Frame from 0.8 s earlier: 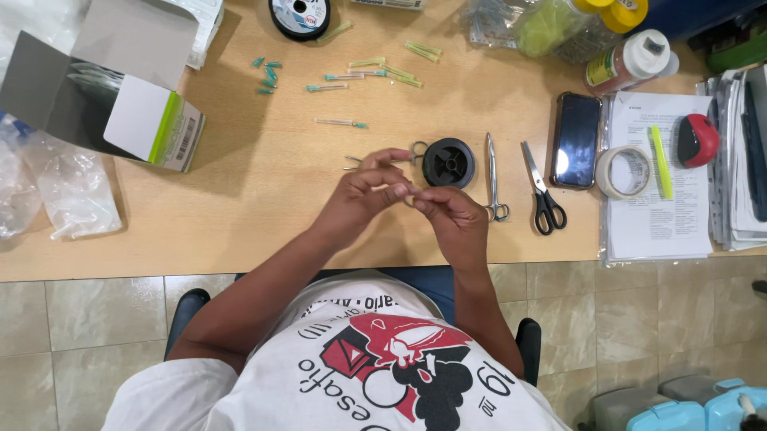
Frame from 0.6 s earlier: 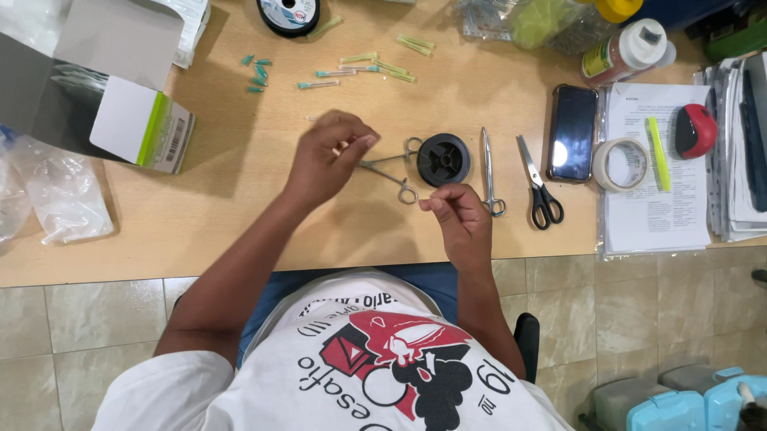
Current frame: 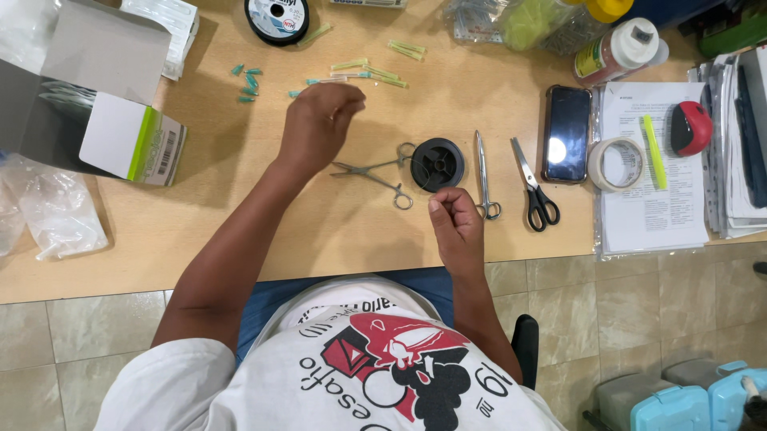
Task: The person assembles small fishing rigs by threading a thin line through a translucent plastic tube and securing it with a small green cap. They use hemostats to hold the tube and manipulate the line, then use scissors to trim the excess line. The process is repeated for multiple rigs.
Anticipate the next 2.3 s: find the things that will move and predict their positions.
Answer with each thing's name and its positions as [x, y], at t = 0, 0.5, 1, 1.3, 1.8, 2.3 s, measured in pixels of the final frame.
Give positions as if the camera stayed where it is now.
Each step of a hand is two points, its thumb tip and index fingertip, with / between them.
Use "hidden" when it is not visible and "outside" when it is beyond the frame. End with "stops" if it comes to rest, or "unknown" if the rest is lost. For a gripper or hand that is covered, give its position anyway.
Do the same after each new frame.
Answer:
clear tube with green cap: [319, 99] [316, 80] [274, 69] [273, 71] [286, 78] [285, 76]
thin clear fishing line: [430, 199] [370, 84] [338, 94] [334, 105] stops
left hand: [358, 101]/[362, 104] [302, 76]/[304, 73] [281, 71]/[275, 58] [282, 74]/[276, 61] [294, 81]/[291, 69] [294, 81]/[290, 70]
right hand: [435, 202]/[433, 200] [376, 94]/[381, 90] [343, 99]/[346, 95] [342, 108]/[340, 110] stops

